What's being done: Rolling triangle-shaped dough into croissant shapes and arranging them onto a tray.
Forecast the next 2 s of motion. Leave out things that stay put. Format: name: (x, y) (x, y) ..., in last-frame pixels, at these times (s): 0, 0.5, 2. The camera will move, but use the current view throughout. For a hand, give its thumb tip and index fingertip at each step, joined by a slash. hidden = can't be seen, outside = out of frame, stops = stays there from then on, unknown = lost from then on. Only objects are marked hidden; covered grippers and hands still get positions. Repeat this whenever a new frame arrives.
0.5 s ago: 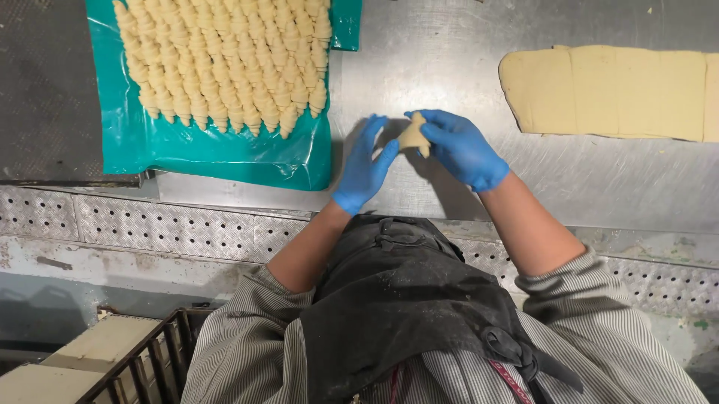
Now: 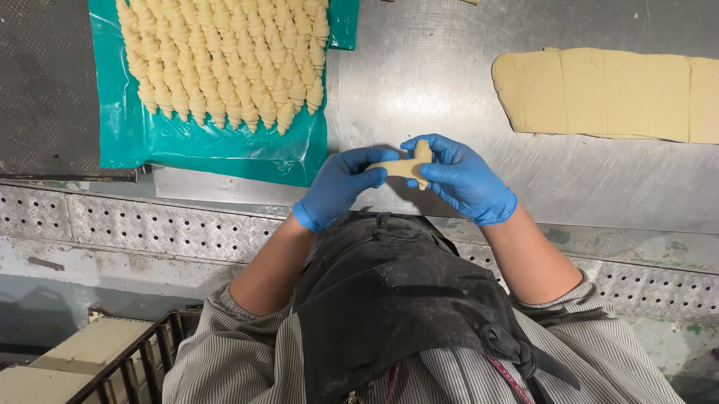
partly rolled croissant dough: (413, 166) (404, 167) (338, 123)
left hand: (383, 171)/(393, 155) (364, 168)/(371, 156) (326, 141)/(334, 105)
right hand: (423, 163)/(410, 142) (414, 164)/(399, 144) (336, 128)/(347, 117)

